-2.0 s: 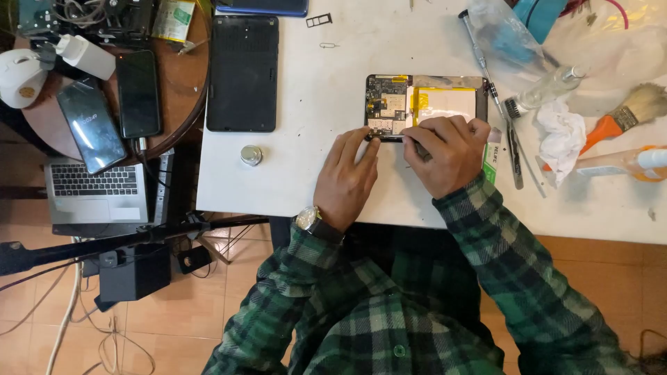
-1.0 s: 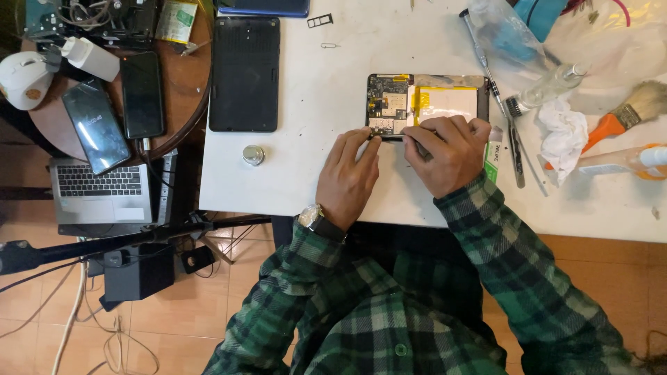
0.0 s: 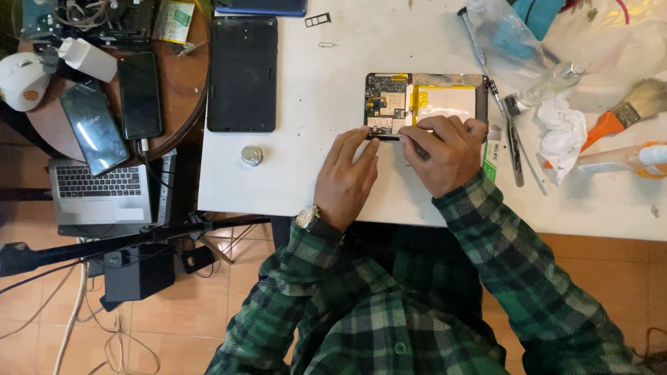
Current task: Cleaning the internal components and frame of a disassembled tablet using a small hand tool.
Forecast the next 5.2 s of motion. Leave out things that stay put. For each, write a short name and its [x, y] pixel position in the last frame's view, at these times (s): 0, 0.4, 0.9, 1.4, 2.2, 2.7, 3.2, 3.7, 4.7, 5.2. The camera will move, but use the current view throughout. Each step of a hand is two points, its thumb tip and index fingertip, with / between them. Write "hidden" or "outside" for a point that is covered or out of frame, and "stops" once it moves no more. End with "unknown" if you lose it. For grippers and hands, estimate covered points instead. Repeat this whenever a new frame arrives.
metal tweezers: [406, 139] [406, 138] [407, 139] [407, 138] [411, 134] [412, 140] [431, 141] [425, 138] stops
right hand: [402, 135]/[407, 128] [401, 136]/[405, 129] [402, 134]/[406, 129] [400, 132]/[405, 126] [405, 133]/[406, 126] [410, 143]/[402, 134] [411, 136]/[415, 109] [400, 133]/[399, 128] stops

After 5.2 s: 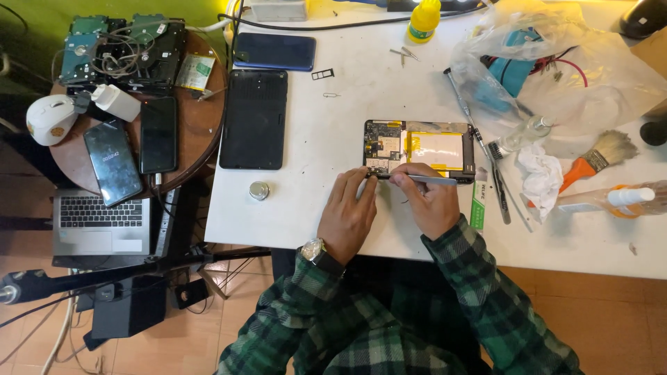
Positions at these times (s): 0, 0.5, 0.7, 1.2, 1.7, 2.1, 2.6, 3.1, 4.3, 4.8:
metal tweezers: [419, 178] [418, 179] [419, 179] [418, 180] [419, 180] [401, 182] [406, 171] [387, 157] stops
right hand: [398, 171]/[396, 169] [397, 172]/[395, 170] [396, 174]/[394, 171] [395, 174]/[393, 170] [403, 170]/[392, 155] [388, 175]/[379, 170] [388, 167]/[385, 154] [376, 167]/[373, 150] stops

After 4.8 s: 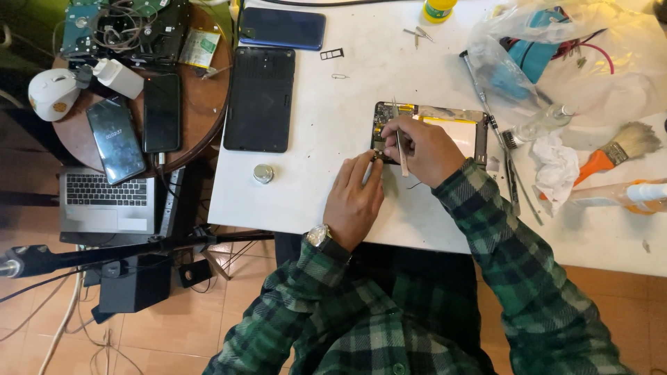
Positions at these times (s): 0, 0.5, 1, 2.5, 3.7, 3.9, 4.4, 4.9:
metal tweezers: [400, 141] [399, 141] [396, 141] [424, 149] [401, 155] [394, 157] [397, 155] [448, 133]
left hand: [381, 180]/[381, 162] [380, 180]/[379, 162] [379, 180]/[378, 164] [380, 179]/[384, 161] [379, 176]/[378, 157] [375, 167]/[375, 157] stops
right hand: [387, 154]/[386, 138] [387, 157]/[385, 138] [382, 155]/[382, 137] [408, 149]/[405, 131] [386, 156]/[384, 144] [386, 160]/[383, 149] [387, 153]/[382, 139] [433, 126]/[427, 119]

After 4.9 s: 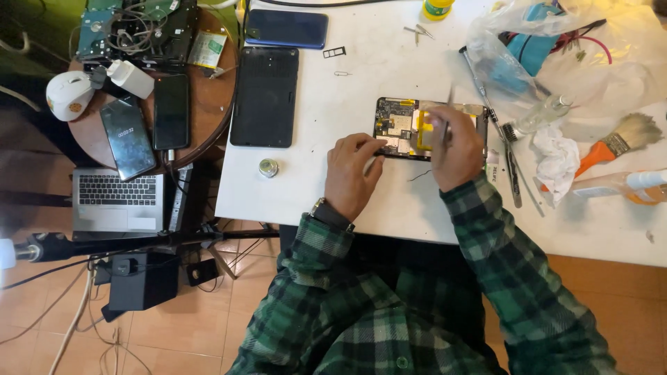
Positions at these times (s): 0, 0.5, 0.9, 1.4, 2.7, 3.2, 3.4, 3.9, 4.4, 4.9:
metal tweezers: [447, 125] [463, 138] [473, 131] [476, 134] [403, 140] [421, 133] [428, 126] [427, 139] [413, 140] [412, 152]
left hand: [380, 159]/[383, 146] [380, 167]/[383, 157] [379, 168]/[382, 156] [378, 165]/[379, 147] [377, 167]/[378, 159] [377, 166]/[380, 158] stops
right hand: [432, 119]/[427, 111] [458, 125]/[447, 129] [458, 126]/[457, 119] [457, 122]/[460, 120] [382, 145]/[383, 130] [403, 130]/[391, 118] [455, 125]/[409, 119] [431, 149]/[432, 129] [420, 149]/[420, 138] [415, 155]/[418, 147]

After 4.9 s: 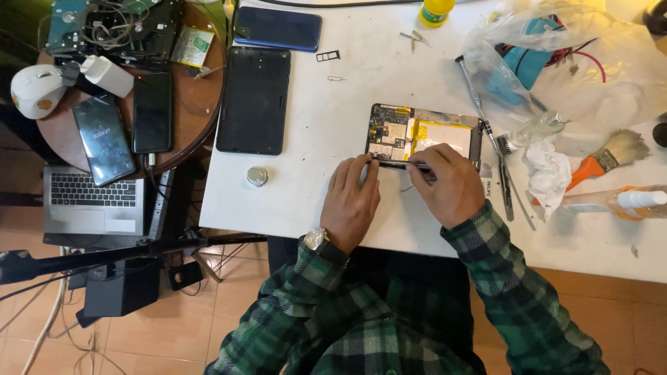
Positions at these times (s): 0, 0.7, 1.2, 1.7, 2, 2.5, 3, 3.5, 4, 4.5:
left hand: [375, 181]/[375, 164] [374, 181]/[375, 165] [376, 180]/[375, 165] [375, 182]/[375, 163] [375, 181]/[375, 162] [375, 182]/[374, 164] [375, 183]/[376, 161] [371, 178]/[377, 162] [373, 162]/[375, 161] [373, 163]/[375, 160]
right hand: [410, 167]/[413, 159] [408, 168]/[409, 161] [409, 167]/[408, 158] [409, 163]/[410, 155] [414, 163]/[415, 155] [409, 162]/[407, 153] [416, 158]/[414, 148] stops

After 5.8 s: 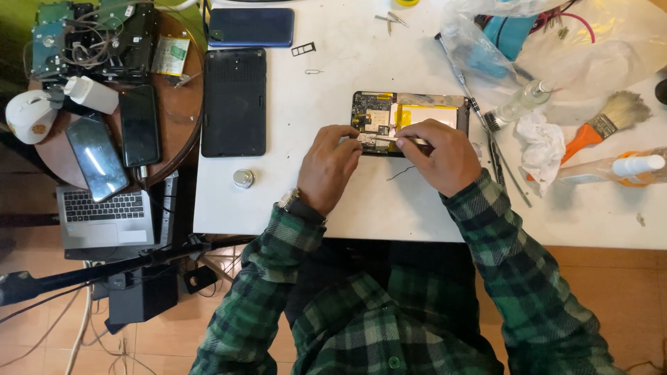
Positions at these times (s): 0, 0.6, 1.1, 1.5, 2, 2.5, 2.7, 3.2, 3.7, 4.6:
metal tweezers: [396, 139] [396, 139] [391, 151] [390, 150] [392, 152] [403, 137] [402, 138] [403, 138] [403, 138] [398, 134]
right hand: [399, 140]/[400, 131] [399, 140]/[401, 131] [391, 150]/[391, 141] [390, 152]/[390, 142] [392, 151]/[393, 145] [409, 139]/[412, 132] [407, 141]/[411, 133] [409, 140]/[410, 134] [408, 140]/[410, 133] [404, 137]/[405, 130]

